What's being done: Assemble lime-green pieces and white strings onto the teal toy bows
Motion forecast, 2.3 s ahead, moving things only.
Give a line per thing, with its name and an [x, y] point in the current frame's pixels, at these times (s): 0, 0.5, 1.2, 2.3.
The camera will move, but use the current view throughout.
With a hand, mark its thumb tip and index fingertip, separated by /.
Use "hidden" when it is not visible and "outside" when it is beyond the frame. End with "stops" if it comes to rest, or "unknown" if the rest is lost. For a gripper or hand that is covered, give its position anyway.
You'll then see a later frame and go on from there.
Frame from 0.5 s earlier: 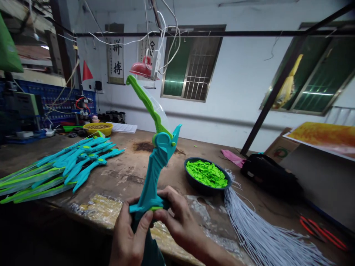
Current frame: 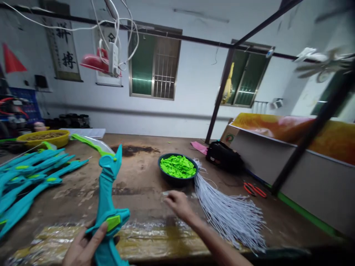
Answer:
teal toy bow with lime-green tips: [111, 215] [111, 219] outside [88, 242]
small lime-green plastic piece: [118, 228] [116, 232] outside [82, 257]
white string: hidden hidden [191, 185] [115, 229]
right hand: [166, 201]/[166, 204] [197, 193]/[200, 195] [187, 192]/[187, 196] [110, 208]/[111, 214]

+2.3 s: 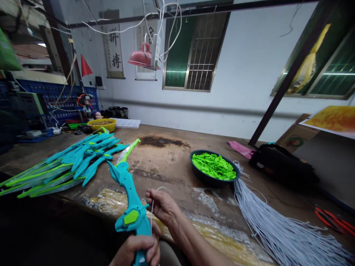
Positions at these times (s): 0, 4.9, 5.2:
teal toy bow with lime-green tips: [135, 208] outside outside
white string: [153, 205] hidden outside
left hand: [153, 238]/[160, 236] outside outside

